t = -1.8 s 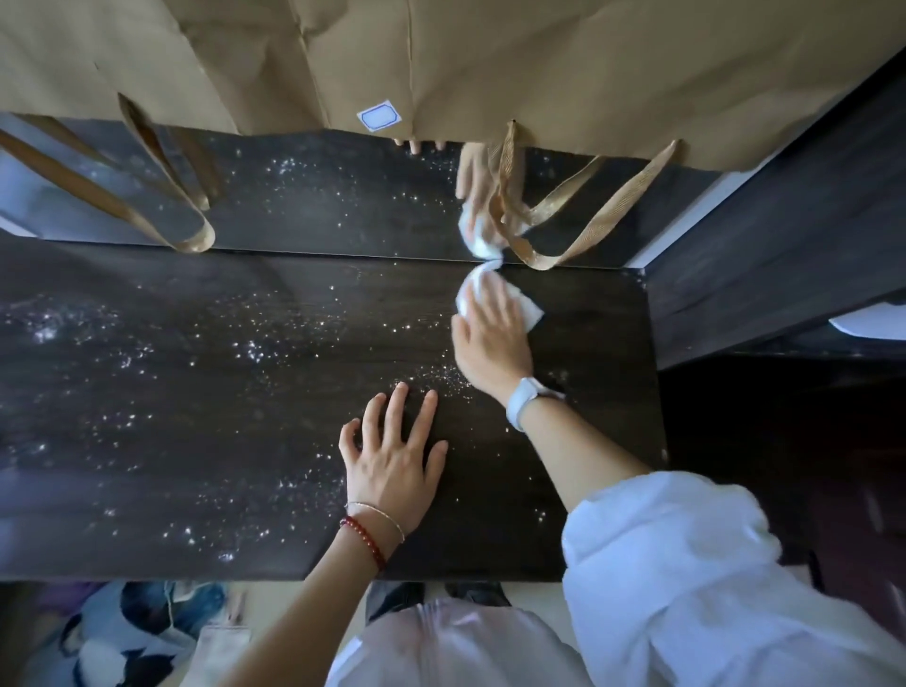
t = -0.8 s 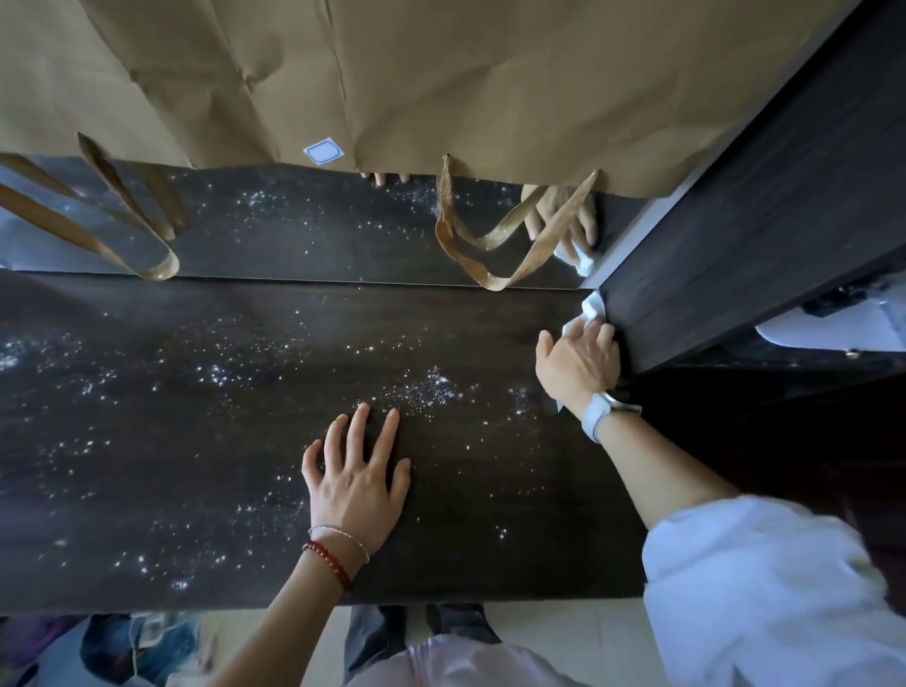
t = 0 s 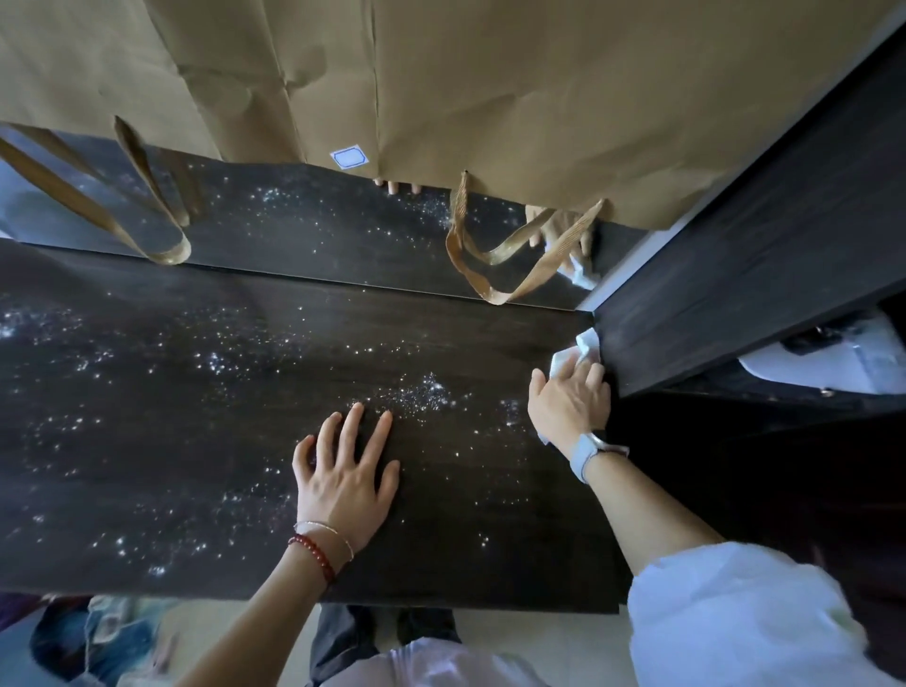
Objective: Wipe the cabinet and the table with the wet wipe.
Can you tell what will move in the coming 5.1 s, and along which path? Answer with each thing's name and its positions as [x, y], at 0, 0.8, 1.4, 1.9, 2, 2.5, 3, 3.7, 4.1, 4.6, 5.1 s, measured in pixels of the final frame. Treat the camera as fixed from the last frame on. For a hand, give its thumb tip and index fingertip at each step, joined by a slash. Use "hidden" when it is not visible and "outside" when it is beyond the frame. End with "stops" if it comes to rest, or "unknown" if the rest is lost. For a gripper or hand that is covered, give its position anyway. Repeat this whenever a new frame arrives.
white wet wipe: [576, 361] [568, 387] [538, 393] [582, 461] [589, 449] [512, 534] [79, 522] [223, 455] [504, 430] [408, 400] [269, 376]
left hand: [391, 461]/[379, 419] [394, 459]/[381, 417] [396, 460]/[381, 416] [396, 462]/[384, 415] [394, 458]/[384, 413] [281, 493]/[281, 443] outside [98, 466]/[106, 424] [202, 452]/[193, 408] [201, 452]/[187, 411] [201, 450]/[173, 403]
right hand: [539, 373]/[583, 356] [551, 396]/[560, 364] [509, 400]/[508, 366] [573, 483]/[577, 445] [570, 466]/[582, 431] [473, 527]/[497, 488] [22, 556]/[60, 501] [184, 472]/[210, 423] [475, 420]/[511, 403] [386, 416]/[398, 380] [239, 396]/[248, 361]

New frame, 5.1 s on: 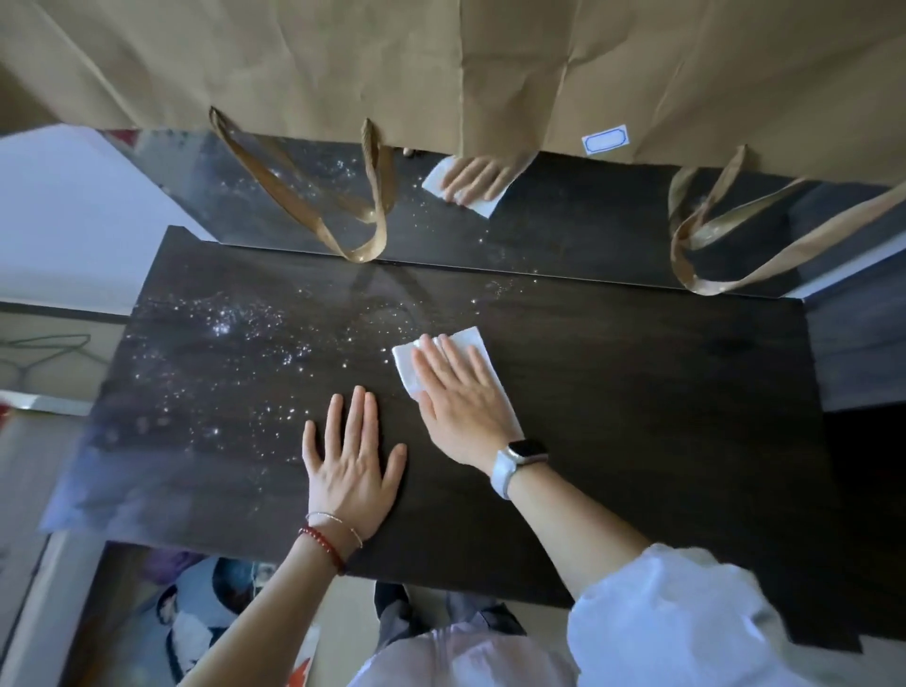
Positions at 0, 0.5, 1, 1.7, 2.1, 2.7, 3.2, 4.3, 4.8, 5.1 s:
white wet wipe: [450, 371] [635, 332] [386, 313] [378, 370] [239, 460] [245, 468] [238, 397] [331, 411] [209, 368] [312, 299]
left hand: [399, 443]/[363, 396] [367, 422]/[359, 395] [240, 385]/[233, 354] [209, 386]/[229, 358] [140, 408]/[160, 377] [88, 457]/[87, 420] [79, 477]/[76, 420] [124, 413]/[100, 371] stops
right hand: [428, 392]/[426, 355] [596, 321]/[635, 302] [359, 317]/[373, 290] [356, 393]/[366, 353] [205, 493]/[205, 440] [205, 486]/[233, 437] [198, 409]/[238, 367] [297, 410]/[338, 380] [183, 393]/[193, 354] [283, 304]/[316, 273]

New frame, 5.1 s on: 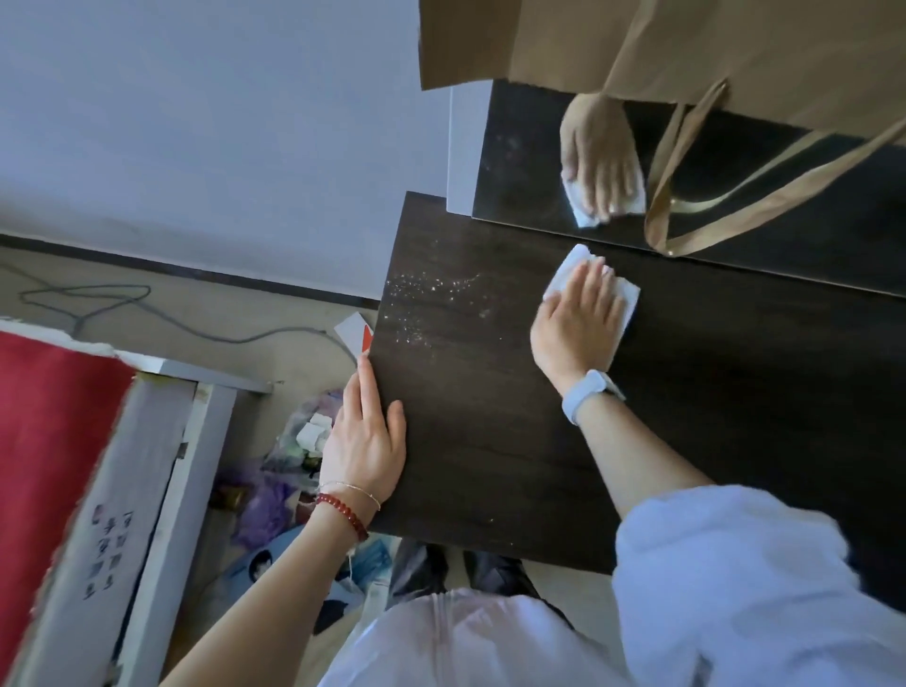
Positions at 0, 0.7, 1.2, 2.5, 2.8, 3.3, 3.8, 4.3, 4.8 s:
white wet wipe: [590, 290] [532, 271] [529, 261] [387, 326] [426, 383] [626, 270] [438, 228] [376, 420] [689, 537]
left hand: [397, 398]/[361, 352] [398, 398]/[361, 354] [396, 398]/[361, 354] [342, 385]/[355, 369] [332, 393]/[361, 382] [368, 392]/[359, 374] [368, 392]/[359, 374] [298, 407]/[355, 409] [388, 457]/[347, 412]
right hand: [560, 294]/[589, 262] [495, 276]/[526, 236] [502, 301]/[517, 263] [388, 372]/[369, 331] [436, 430]/[419, 396] [579, 265]/[620, 249] [411, 260]/[412, 221] [369, 482]/[359, 434] [647, 549]/[670, 520]

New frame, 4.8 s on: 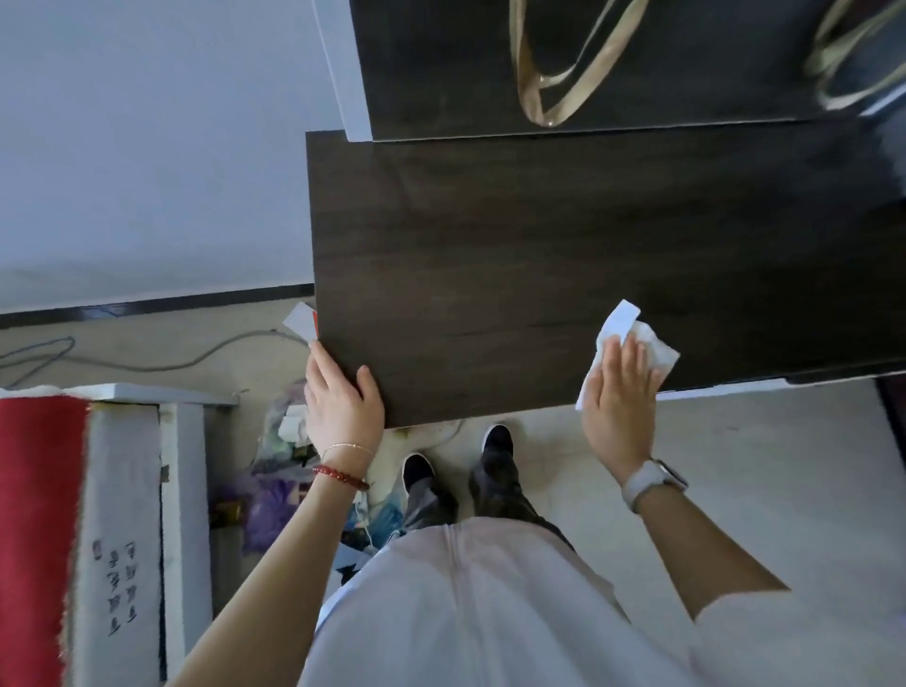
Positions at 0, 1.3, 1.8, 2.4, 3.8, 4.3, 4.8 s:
white wet wipe: [627, 354] [585, 380] [780, 329] [785, 208] [370, 376] [442, 380] [372, 364]
left hand: [360, 367]/[311, 341] [370, 369]/[333, 336] [584, 338]/[561, 296] [590, 272]/[549, 242] [338, 403]/[318, 388] [454, 383]/[435, 353] [406, 366]/[367, 331]
right hand: [597, 372]/[612, 351] [570, 404]/[574, 371] [742, 344]/[769, 321] [743, 216]/[782, 192] [394, 410]/[362, 385] [505, 337]/[478, 332] [543, 354]/[525, 320]

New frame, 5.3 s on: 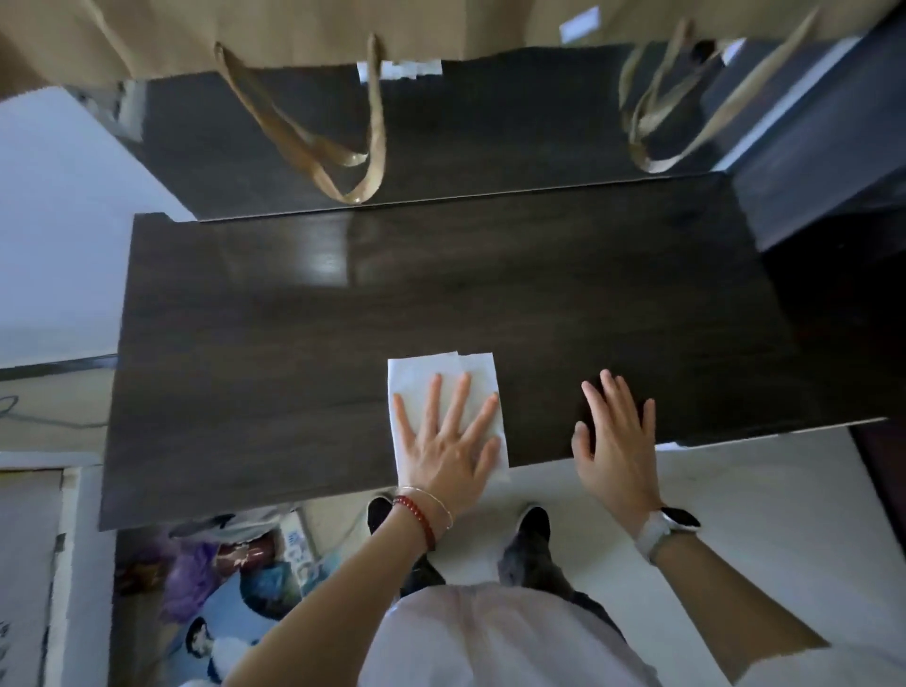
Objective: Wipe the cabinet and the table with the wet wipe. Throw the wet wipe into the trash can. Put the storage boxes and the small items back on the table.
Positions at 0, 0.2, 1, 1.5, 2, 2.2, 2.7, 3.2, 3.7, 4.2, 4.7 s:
white wet wipe: [446, 411] [574, 392] [872, 452] outside outside outside outside outside hidden hidden hidden
left hand: [491, 439]/[488, 396] [618, 425]/[612, 384] [859, 431]/[874, 423] outside outside outside outside outside outside outside outside
right hand: [583, 425]/[586, 388] [694, 431]/[687, 403] [896, 489]/[884, 463] outside outside outside outside outside outside outside outside

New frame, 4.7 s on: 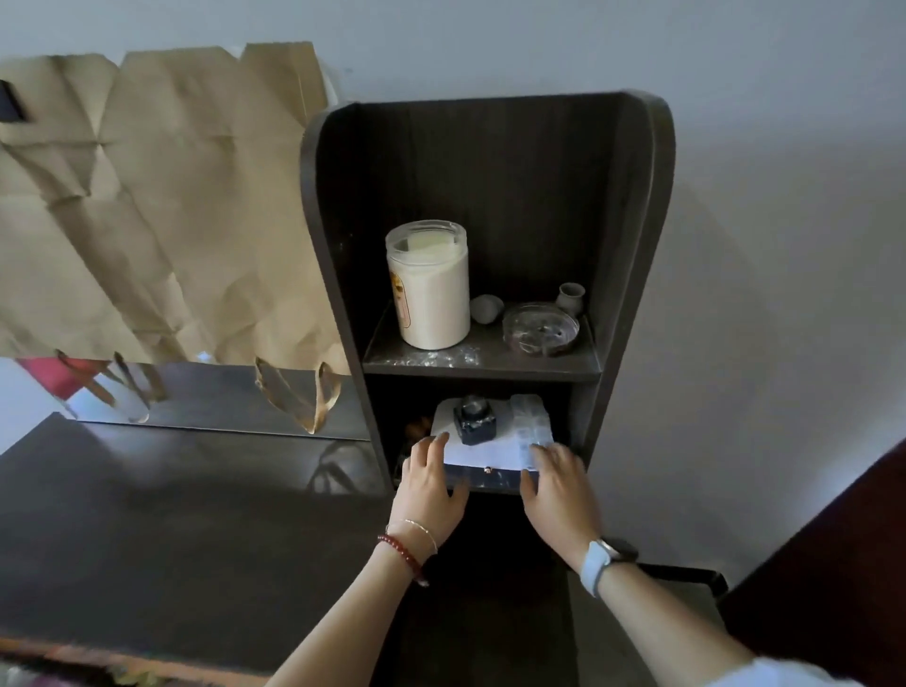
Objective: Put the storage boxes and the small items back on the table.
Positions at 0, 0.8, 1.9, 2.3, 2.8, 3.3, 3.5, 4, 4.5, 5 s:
small black glass bottle: [476, 421] [452, 474] [350, 616] [312, 608] [57, 627] outside outside [12, 462] [43, 427] [46, 423]
small clear plastic case: [529, 425] [504, 466] [463, 610] [463, 593] hidden hidden hidden hidden hidden hidden
left hand: [464, 473]/[443, 429] [466, 495]/[440, 454] [371, 628]/[337, 602] [338, 616]/[298, 594] [90, 632]/[38, 617] outside outside [26, 472]/[9, 458] [42, 443]/[48, 415] [31, 445]/[26, 421]
right hand: [527, 475]/[534, 450] [509, 513]/[514, 478] [495, 625]/[480, 586] [406, 602]/[403, 588] [180, 589]/[189, 589] [32, 559]/[46, 546] [54, 524]/[63, 507] [48, 514]/[75, 463] [50, 517]/[82, 464] [53, 519]/[82, 472]

